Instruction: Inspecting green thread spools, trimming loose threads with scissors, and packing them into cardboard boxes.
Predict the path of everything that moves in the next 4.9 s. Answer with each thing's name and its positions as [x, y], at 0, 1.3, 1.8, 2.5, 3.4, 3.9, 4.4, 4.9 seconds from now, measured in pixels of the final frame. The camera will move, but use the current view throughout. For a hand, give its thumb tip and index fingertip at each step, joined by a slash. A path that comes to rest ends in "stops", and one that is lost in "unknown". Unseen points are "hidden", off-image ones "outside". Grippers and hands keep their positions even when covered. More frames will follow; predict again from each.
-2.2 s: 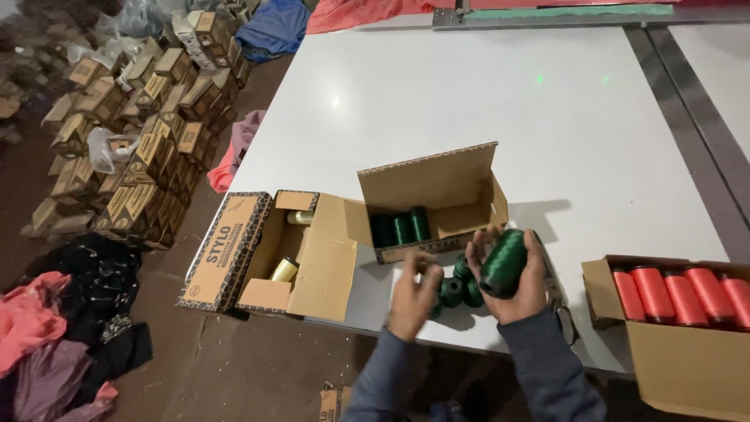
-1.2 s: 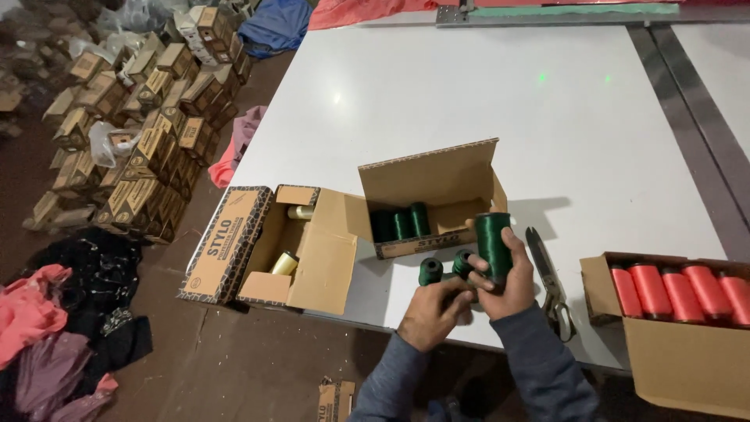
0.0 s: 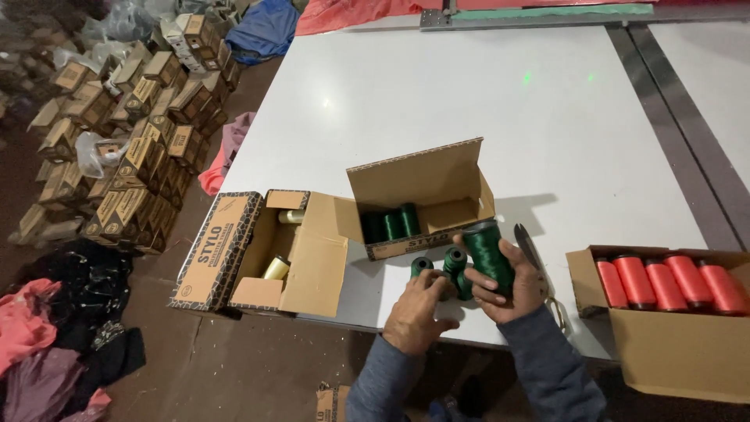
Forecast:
green thread spool: [487, 258] [466, 263] [501, 267] [506, 263] [601, 257] [616, 255] [611, 242] [620, 242]
large scissors with brass handles: [538, 274] [538, 274] [546, 273] [532, 302] [748, 306] outside outside outside
left hand: [453, 328]/[452, 293] [474, 255]/[465, 238] [516, 260]/[502, 249] [514, 264]/[501, 249] [605, 261]/[576, 235] [633, 265]/[607, 237] [626, 251]/[606, 228] [640, 249]/[615, 224]
right hand: [501, 242]/[466, 236] [483, 273]/[485, 276] [539, 313]/[553, 295] [525, 296]/[521, 306] [649, 355]/[663, 338] [652, 343]/[709, 343] [649, 324]/[698, 331] [657, 325]/[703, 344]

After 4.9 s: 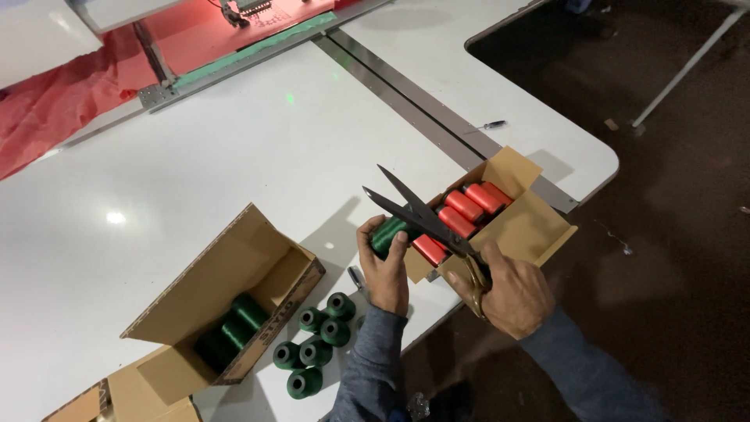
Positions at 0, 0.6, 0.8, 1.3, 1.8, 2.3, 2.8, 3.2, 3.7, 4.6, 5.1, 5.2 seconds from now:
green thread spool: [390, 232] [384, 226] [388, 229] [392, 229] [392, 230] [387, 223] [383, 219] [383, 217] [376, 225] [356, 241] [291, 265] [305, 266]
large scissors with brass handles: [445, 236] [445, 236] [447, 235] [449, 234] [447, 234] [456, 234] [465, 240] [467, 238] [450, 236] [412, 236] [382, 266] [384, 269]
left hand: [403, 231]/[380, 219] [397, 229]/[371, 215] [397, 229]/[372, 217] [400, 229]/[377, 219] [400, 231]/[376, 219] [386, 227]/[371, 214] [375, 220]/[372, 209] [377, 220]/[368, 209] [384, 230]/[363, 214] [363, 248]/[341, 232] [276, 265]/[289, 268] [290, 264]/[304, 268]
right hand: [451, 276]/[483, 265] [455, 280]/[480, 262] [450, 279]/[486, 261] [448, 280]/[488, 260] [467, 270]/[488, 265] [465, 283]/[501, 262] [483, 280]/[519, 271] [483, 272]/[522, 272] [480, 283]/[488, 270] [413, 273]/[445, 272] [393, 294]/[405, 293] [398, 296]/[407, 289]

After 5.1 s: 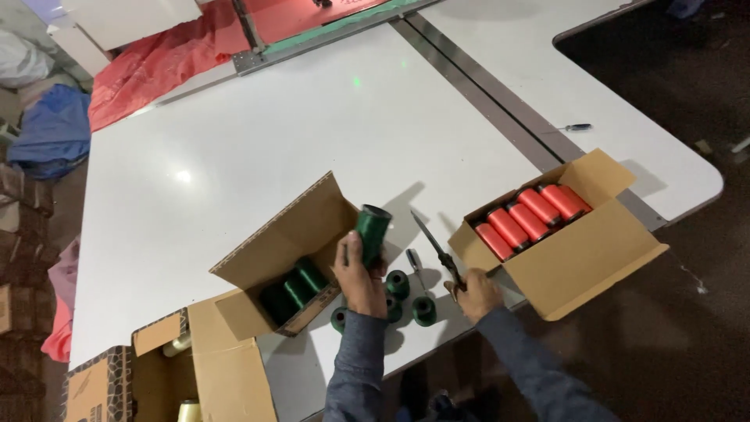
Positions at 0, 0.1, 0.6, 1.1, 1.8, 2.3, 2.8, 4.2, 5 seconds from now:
green thread spool: [370, 234] [383, 239] [417, 246] [473, 223] [408, 268] [321, 288] [327, 240] [322, 259] [322, 259]
large scissors with brass handles: [443, 256] [442, 259] [427, 246] stops
green thread spool: [369, 292] [369, 292] [369, 292] [369, 292] [369, 292] [369, 292] [369, 292] [369, 292] [367, 272]
left hand: [358, 232]/[368, 238] [371, 233]/[381, 240] [407, 233]/[409, 250] [448, 263]/[456, 283] [381, 294]/[402, 307] [338, 331]/[339, 334] [298, 318]/[300, 313] [328, 306]/[325, 306] [383, 339]/[387, 339]
right hand: [451, 285]/[463, 286] [453, 288]/[463, 283] [445, 232]/[441, 214] [491, 200]/[457, 208] [396, 294]/[386, 251] [343, 294]/[310, 261] [336, 257]/[317, 252] [362, 282]/[354, 275] [369, 267]/[372, 252]

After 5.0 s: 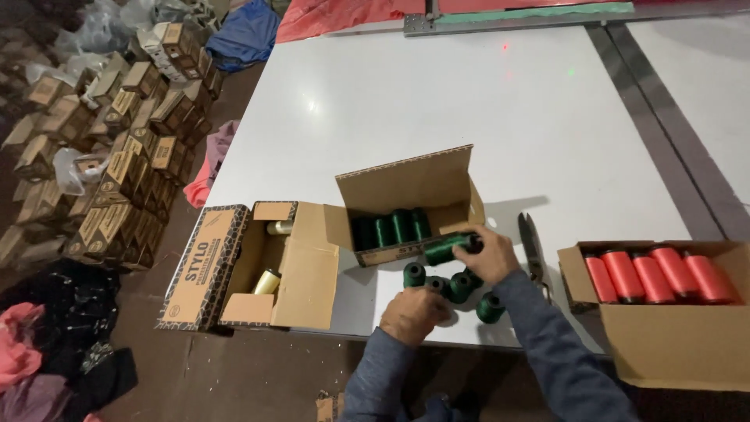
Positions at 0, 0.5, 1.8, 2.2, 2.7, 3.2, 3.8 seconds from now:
green thread spool: [451, 249] [477, 242] [460, 238] [455, 238] [451, 226] [443, 224] [436, 229]
left hand: [444, 309]/[447, 311] [488, 262]/[474, 239] [451, 243]/[447, 243] [441, 245]/[442, 245] [432, 254]/[437, 246] [436, 234]/[437, 222] [427, 235]/[421, 240]
right hand: [457, 245]/[464, 234] [488, 235]/[480, 236] [460, 251]/[470, 217] [454, 257]/[466, 221] [463, 236]/[485, 221] [444, 246]/[470, 220] [438, 250]/[459, 219]

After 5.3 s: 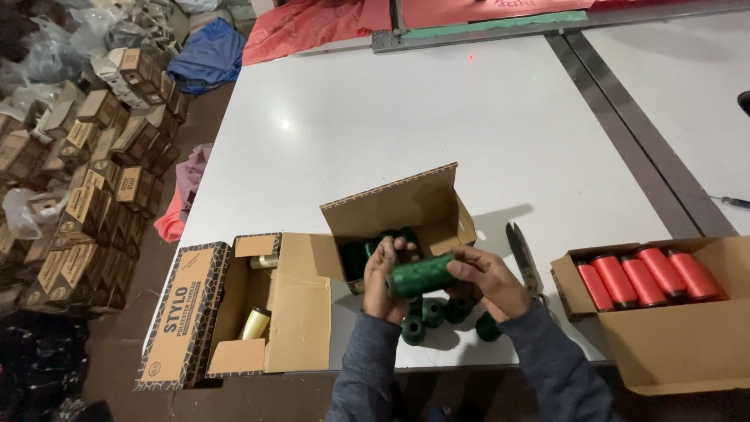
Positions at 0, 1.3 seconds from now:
green thread spool: [422, 275] [461, 241]
left hand: [387, 241]/[388, 243] [384, 248]/[397, 267]
right hand: [446, 267]/[441, 255] [489, 237]/[484, 228]

